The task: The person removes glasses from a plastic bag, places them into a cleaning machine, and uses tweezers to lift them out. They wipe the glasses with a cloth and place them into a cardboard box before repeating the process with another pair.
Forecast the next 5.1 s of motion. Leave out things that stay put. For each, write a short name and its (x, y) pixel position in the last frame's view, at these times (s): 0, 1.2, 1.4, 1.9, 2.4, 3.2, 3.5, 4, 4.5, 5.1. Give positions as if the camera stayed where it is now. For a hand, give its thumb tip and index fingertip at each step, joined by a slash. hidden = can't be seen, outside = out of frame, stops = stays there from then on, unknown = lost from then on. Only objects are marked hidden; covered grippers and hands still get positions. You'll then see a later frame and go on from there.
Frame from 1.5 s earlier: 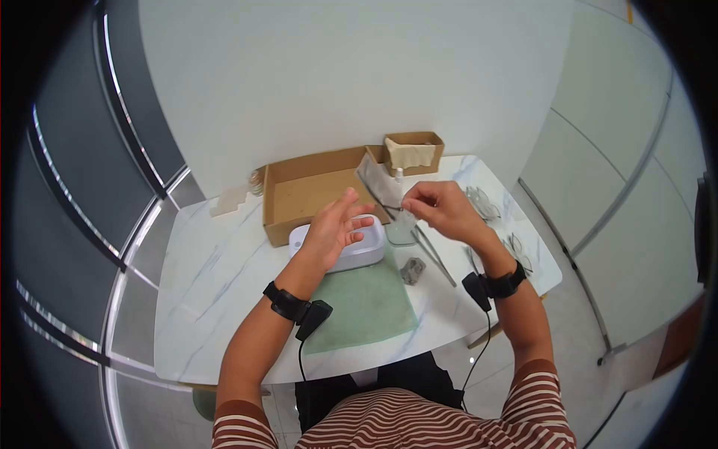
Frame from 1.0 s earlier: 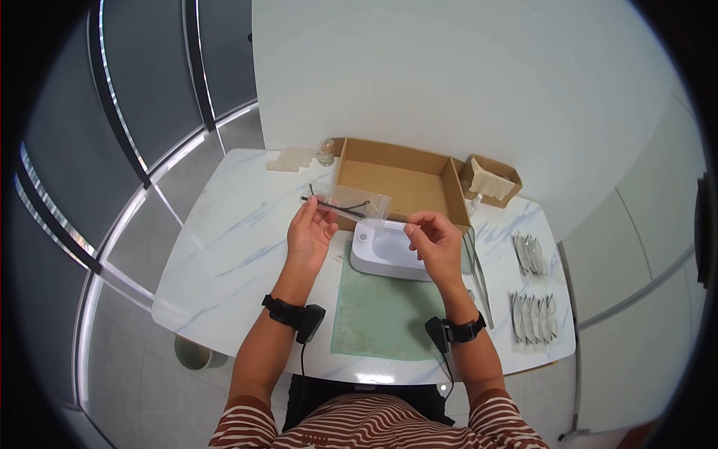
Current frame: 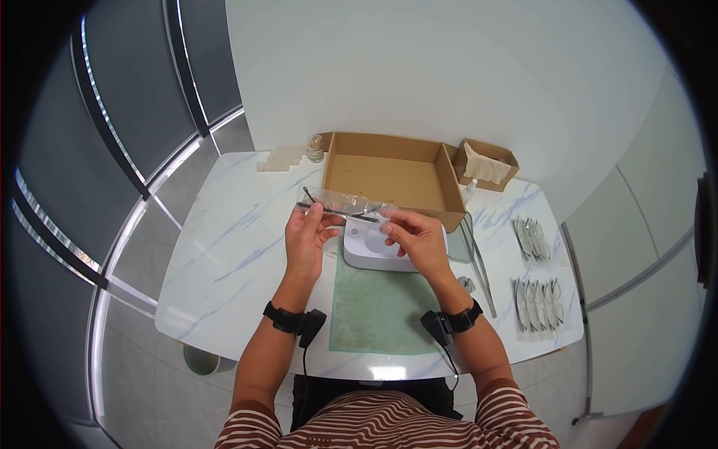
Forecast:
black-framed glasses: (339, 210) (372, 213) (411, 222) (398, 234) (396, 244) stops
clear plastic bag: (347, 207) (335, 209) (304, 200) (269, 206) (273, 208) stops
long metal tweezers: (480, 268) (480, 268) (480, 268) (480, 268) (480, 268) (480, 265) (505, 246) (495, 236) (479, 245) (466, 247)
left hand: (314, 204)/(321, 201) (286, 207)/(298, 208) (264, 206)/(275, 206) (242, 194)/(246, 195) (240, 203)/(232, 205) (341, 189)/(343, 185) (344, 234)/(354, 223) (342, 248)/(356, 234) (351, 230)/(356, 214) (349, 231)/(344, 215)
right hand: (384, 227)/(381, 213) (408, 222)/(409, 213) (445, 218)/(442, 212) (427, 231)/(428, 225) (447, 221)/(449, 216) (473, 266)/(480, 258) (501, 249)/(504, 241) (497, 252)/(495, 238) (489, 257)/(488, 246) (456, 255)/(460, 246)

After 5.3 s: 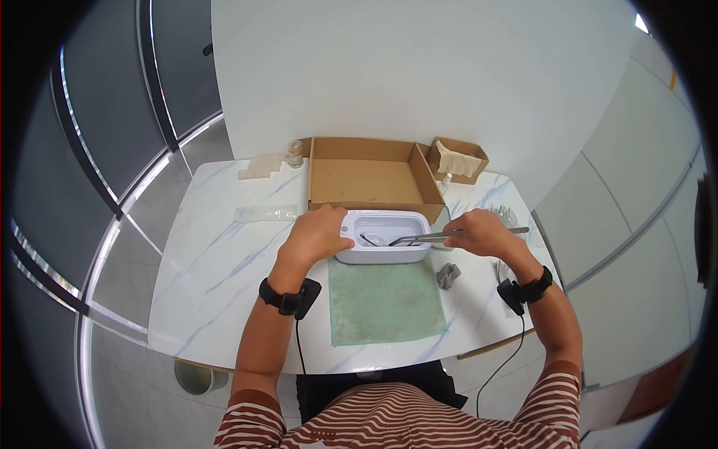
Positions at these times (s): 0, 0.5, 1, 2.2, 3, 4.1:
left hand: (348, 242)/(342, 217) (356, 254)/(353, 220) stops

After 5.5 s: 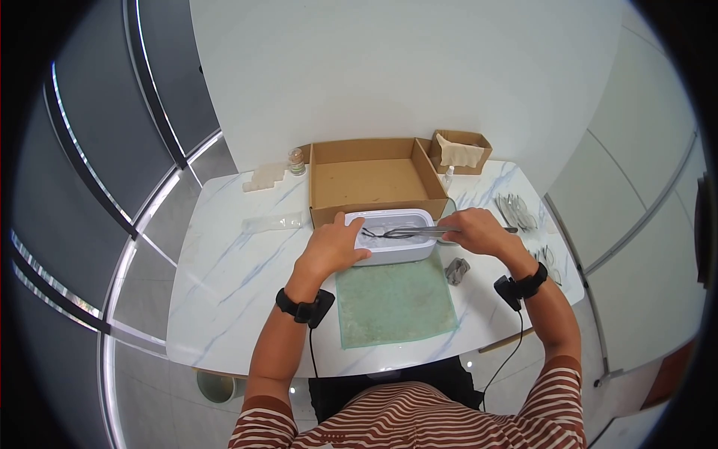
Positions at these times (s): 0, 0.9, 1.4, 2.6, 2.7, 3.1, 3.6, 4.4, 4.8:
long metal tweezers: (449, 230) (445, 225) (445, 232) (454, 224) (452, 222) (450, 215) (449, 224) (454, 222) (457, 214)
right hand: (447, 237)/(443, 228) (443, 233)/(438, 224) (445, 240)/(440, 231) (459, 232)/(452, 224) (453, 230)/(447, 223) (452, 223)/(445, 212) (451, 227)/(445, 221) (453, 231)/(446, 222) (458, 220)/(452, 209)

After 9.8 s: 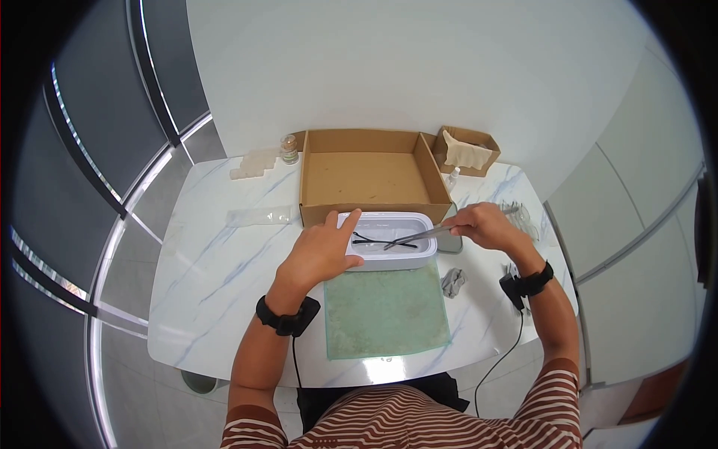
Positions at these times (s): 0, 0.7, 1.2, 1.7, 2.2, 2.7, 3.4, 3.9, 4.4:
black-framed glasses: (385, 242) (384, 203) (386, 178) (379, 181) (379, 181) (380, 181) (378, 182) (388, 169) (377, 185)
long metal tweezers: (449, 226) (457, 237) (465, 222) (474, 222) (472, 223) (474, 224) (468, 225) (484, 236) (465, 243)
left hand: (357, 264)/(353, 212) (357, 265)/(352, 202) (359, 266)/(352, 220) (358, 263)/(343, 218) (360, 263)/(344, 220) (359, 263)/(345, 218) (361, 264)/(350, 219) (342, 274)/(341, 239) (324, 259)/(338, 238)

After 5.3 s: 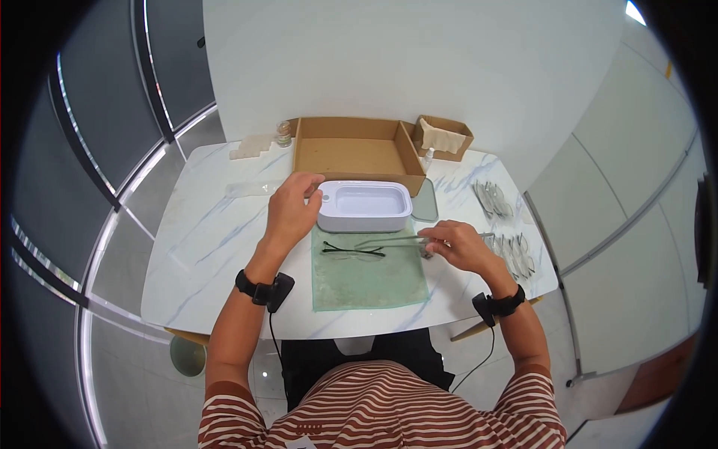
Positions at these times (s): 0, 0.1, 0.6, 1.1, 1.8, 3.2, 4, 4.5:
black-framed glasses: (353, 251) (353, 251) (353, 251) (353, 251) (363, 252) (362, 273) (366, 263) (376, 263)
long metal tweezers: (422, 239) (433, 219) (451, 214) (462, 219) stops
small gray wiping cloth: (425, 249) (425, 249) (425, 249) (427, 247) (399, 251) (400, 255) (373, 270) (397, 257)
left hand: (319, 194)/(321, 181) (314, 187)/(317, 174) (323, 212)/(325, 202) (327, 241)/(327, 235) (342, 257)/(339, 253) (371, 259)/(382, 258) (367, 271)/(357, 267) (357, 272)/(350, 269)
right hand: (429, 251)/(422, 239) (438, 239)/(434, 225) (444, 217)/(446, 214) (433, 241)/(433, 231) (410, 248)/(409, 243) (409, 259)/(405, 252) (382, 266)/(377, 261) (409, 262)/(402, 259)

